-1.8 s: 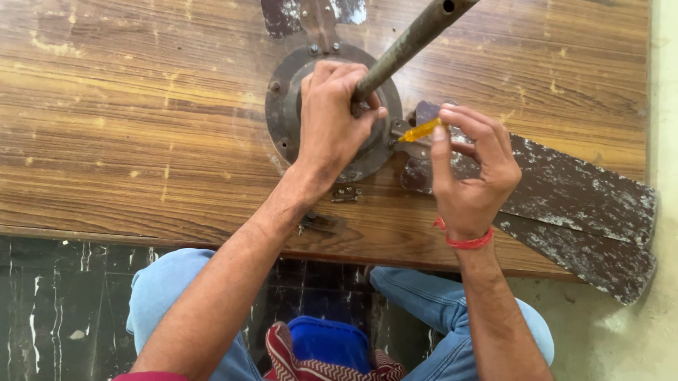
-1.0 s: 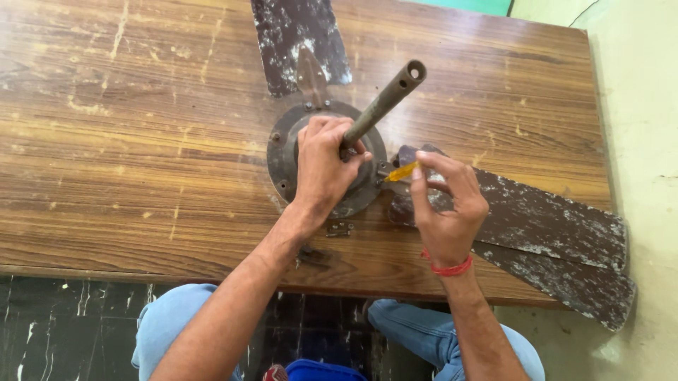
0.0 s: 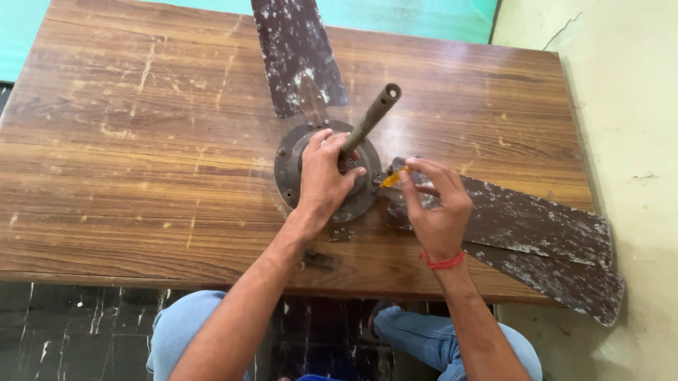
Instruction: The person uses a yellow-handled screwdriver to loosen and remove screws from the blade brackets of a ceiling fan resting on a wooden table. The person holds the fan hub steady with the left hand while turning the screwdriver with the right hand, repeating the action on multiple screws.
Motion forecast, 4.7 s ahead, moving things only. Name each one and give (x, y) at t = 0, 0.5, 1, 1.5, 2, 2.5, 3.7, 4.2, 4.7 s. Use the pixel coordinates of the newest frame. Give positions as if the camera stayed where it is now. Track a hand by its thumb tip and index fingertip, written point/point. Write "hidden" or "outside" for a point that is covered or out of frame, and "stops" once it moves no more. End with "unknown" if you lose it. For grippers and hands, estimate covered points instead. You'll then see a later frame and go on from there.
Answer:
yellow-handled screwdriver: (392, 179) (387, 184) (388, 182) (385, 191) (384, 183) (387, 179) (391, 178) stops
left hand: (361, 172)/(351, 157) (359, 179)/(351, 145) (362, 180)/(350, 152) (361, 181)/(348, 142) (362, 184)/(350, 142) (362, 199)/(346, 135) (360, 198)/(345, 137) stops
right hand: (405, 176)/(409, 161) (397, 177)/(398, 165) (396, 173)/(396, 161) (390, 176)/(393, 165) (392, 176)/(394, 166) (393, 169)/(394, 158) (395, 175)/(397, 159) (400, 179)/(403, 161) (403, 178)/(404, 158)

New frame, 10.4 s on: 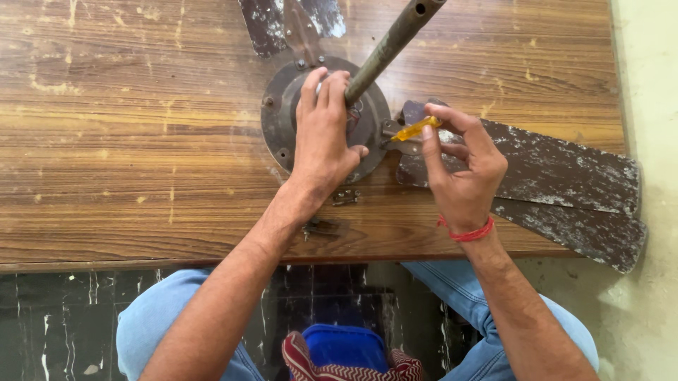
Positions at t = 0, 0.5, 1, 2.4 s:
yellow-handled screwdriver: (413, 130) (428, 150) hidden (381, 189)
right hand: (427, 129)/(432, 108) (445, 125)/(441, 113) (385, 183)/(382, 175) (365, 186)/(374, 185)

